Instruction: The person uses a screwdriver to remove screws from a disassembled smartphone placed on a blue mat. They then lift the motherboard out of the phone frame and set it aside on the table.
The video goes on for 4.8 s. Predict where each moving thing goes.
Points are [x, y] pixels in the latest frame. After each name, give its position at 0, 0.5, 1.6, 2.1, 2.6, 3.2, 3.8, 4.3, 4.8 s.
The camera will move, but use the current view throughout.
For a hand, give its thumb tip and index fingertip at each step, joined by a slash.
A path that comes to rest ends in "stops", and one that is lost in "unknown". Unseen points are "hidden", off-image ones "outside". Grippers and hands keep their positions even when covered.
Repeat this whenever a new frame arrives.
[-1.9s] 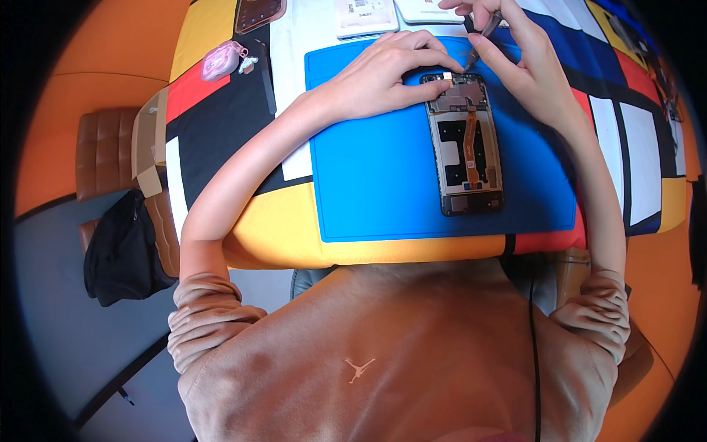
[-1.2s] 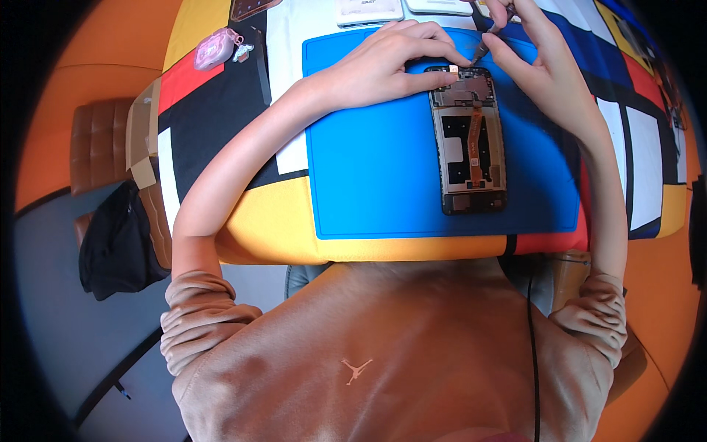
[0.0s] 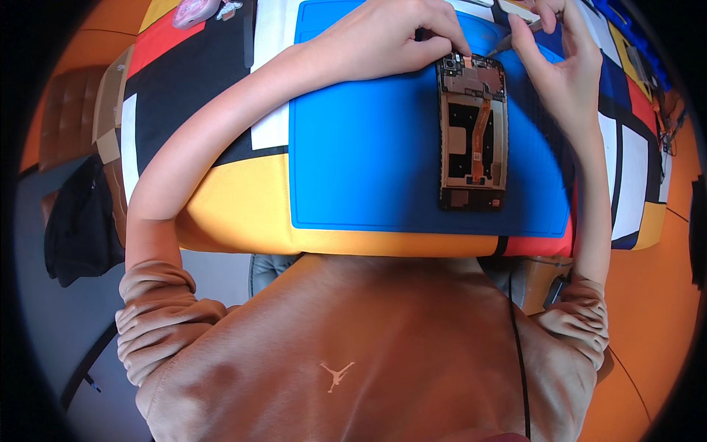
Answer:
gray precision screwdriver: [515, 35] [519, 37] [512, 30] [549, 30] [538, 32] [518, 36] [519, 40] stops
left hand: [437, 48]/[457, 52] [441, 49]/[454, 53] [424, 45]/[445, 56] [432, 36]/[453, 44] [443, 48]/[454, 41] [448, 59]/[446, 52] stops
right hand: [512, 22]/[548, 34] [511, 28]/[539, 31] [501, 18]/[510, 10] [553, 12]/[553, 11] [548, 10]/[548, 12] [527, 19]/[532, 14] [523, 25]/[530, 20] [515, 25]/[522, 20] [517, 30]/[525, 24]

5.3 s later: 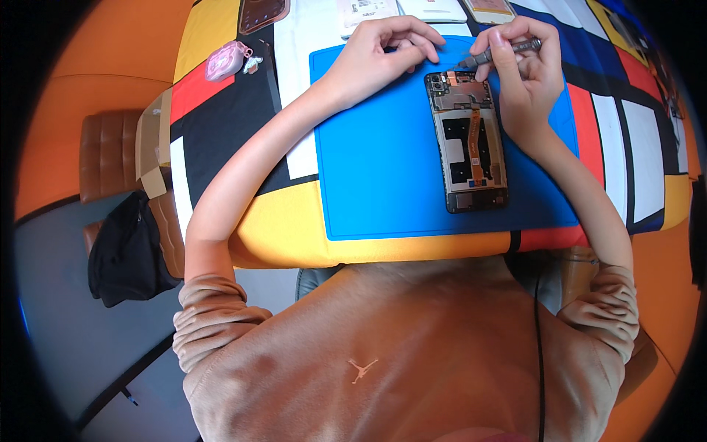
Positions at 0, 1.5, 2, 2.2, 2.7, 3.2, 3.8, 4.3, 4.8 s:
gray precision screwdriver: [495, 54] [449, 41] [439, 39] [443, 36] [450, 39] [447, 44] stops
left hand: [418, 48]/[440, 43] [429, 44]/[442, 44] [434, 42]/[445, 39] [435, 43]/[447, 41] [439, 41]/[453, 44] [440, 43]/[454, 42] [440, 42]/[457, 43] stops
right hand: [494, 42]/[499, 33] [433, 39]/[439, 20] [421, 38]/[428, 18] [432, 36]/[435, 20] [446, 45]/[455, 28] [450, 51]/[446, 43] [450, 57]/[447, 45] [449, 54]/[459, 38] [446, 51]/[449, 38]

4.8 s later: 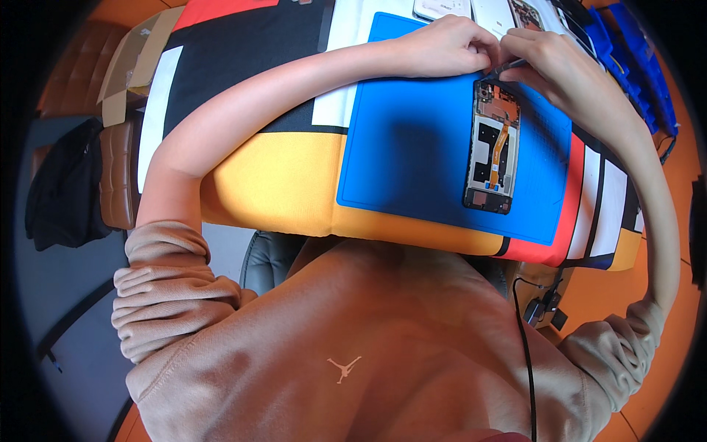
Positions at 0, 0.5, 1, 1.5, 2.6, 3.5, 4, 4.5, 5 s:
gray precision screwdriver: [506, 66] [513, 70] [514, 69] [510, 67] [504, 65] [500, 61] [511, 59] [567, 95] [563, 92]
left hand: [486, 59]/[496, 68] [484, 58]/[496, 67] [484, 57]/[496, 67] [484, 57]/[495, 65] [479, 60]/[493, 64] [479, 65]/[492, 66] [475, 77]/[487, 73] [466, 81]/[482, 86] [462, 80]/[473, 81]
right hand: [506, 70]/[510, 61] [508, 76]/[506, 54] [509, 76]/[512, 66] [515, 73]/[512, 58] [498, 76]/[502, 66] [492, 61]/[532, 69] [509, 40]/[496, 60] [582, 79]/[556, 90] [578, 75]/[552, 88]

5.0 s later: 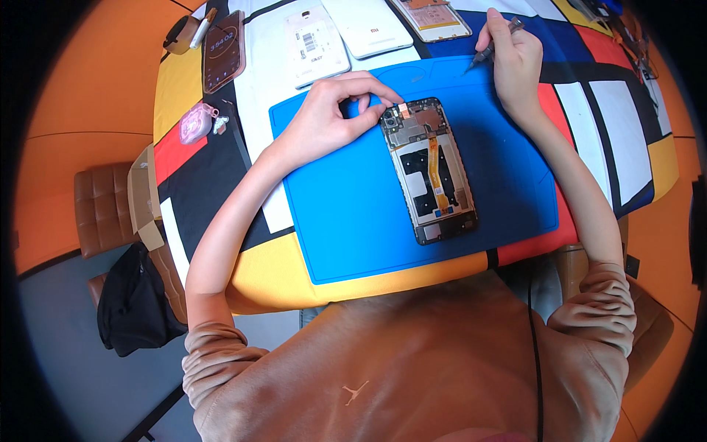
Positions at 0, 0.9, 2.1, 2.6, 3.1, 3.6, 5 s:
gray precision screwdriver: [493, 46] [446, 71] [448, 79] [448, 80] [449, 81] [448, 82] [475, 70]
left hand: [381, 112]/[395, 104] [395, 108]/[399, 97] [394, 110]/[396, 103] [393, 112]/[395, 104] [392, 111]/[395, 104] [391, 108]/[395, 102] [390, 105]/[397, 96]
right hand: [492, 16]/[481, 49] [455, 45]/[426, 74] [456, 57]/[429, 82] [454, 59]/[428, 84] [455, 61]/[428, 83] [455, 61]/[428, 83] [477, 37]/[461, 76]

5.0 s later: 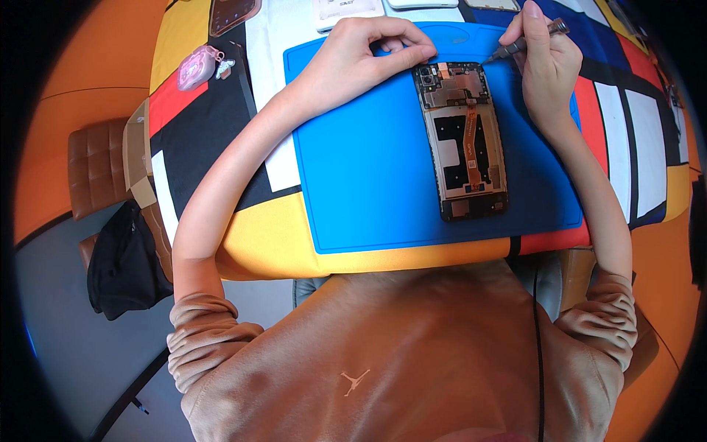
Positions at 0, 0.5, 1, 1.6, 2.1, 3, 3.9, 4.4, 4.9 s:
gray precision screwdriver: [524, 43] [498, 27] [503, 30] [509, 29] [509, 31] [517, 30] [510, 32] stops
left hand: [426, 60]/[432, 53] [423, 57]/[429, 50] [416, 56]/[414, 57] [427, 55]/[423, 55] [431, 54]/[426, 53] [431, 57]/[432, 55] stops
right hand: [530, 10]/[506, 46] [481, 16]/[473, 8] [494, 18]/outside [498, 30]/[507, 13] [481, 7]/outside [505, 21]/[516, 13] [504, 20]/[516, 18] [506, 18]/[525, 23] [501, 17]/[515, 17]

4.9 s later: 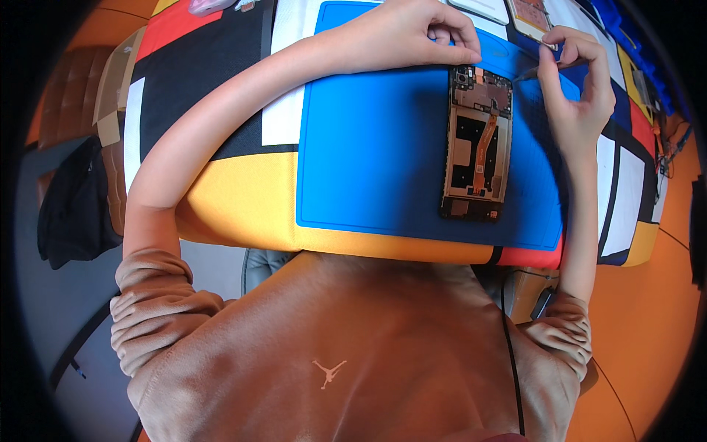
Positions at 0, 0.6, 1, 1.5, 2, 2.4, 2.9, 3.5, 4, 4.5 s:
gray precision screwdriver: [546, 70] [545, 69] [545, 66] [528, 71] [527, 69] [527, 69] [534, 59] [519, 60] stops
left hand: [474, 61]/[470, 59] [472, 68]/[465, 62] [470, 72]/[463, 63] [471, 76]/[460, 63] [471, 75]/[461, 61] [471, 76]/[461, 60] [480, 70]/[474, 60] [479, 38]/[472, 52] [475, 38]/[470, 53] [460, 55]/[477, 56]
right hand: [546, 52]/[560, 57] [553, 50]/[564, 56] [581, 68]/[590, 77] [551, 71]/[561, 79] [548, 70]/[558, 75] [550, 70]/[557, 72] [538, 52]/[557, 28] [526, 43]/[542, 23] [516, 44]/[537, 21] [524, 46]/[545, 27]

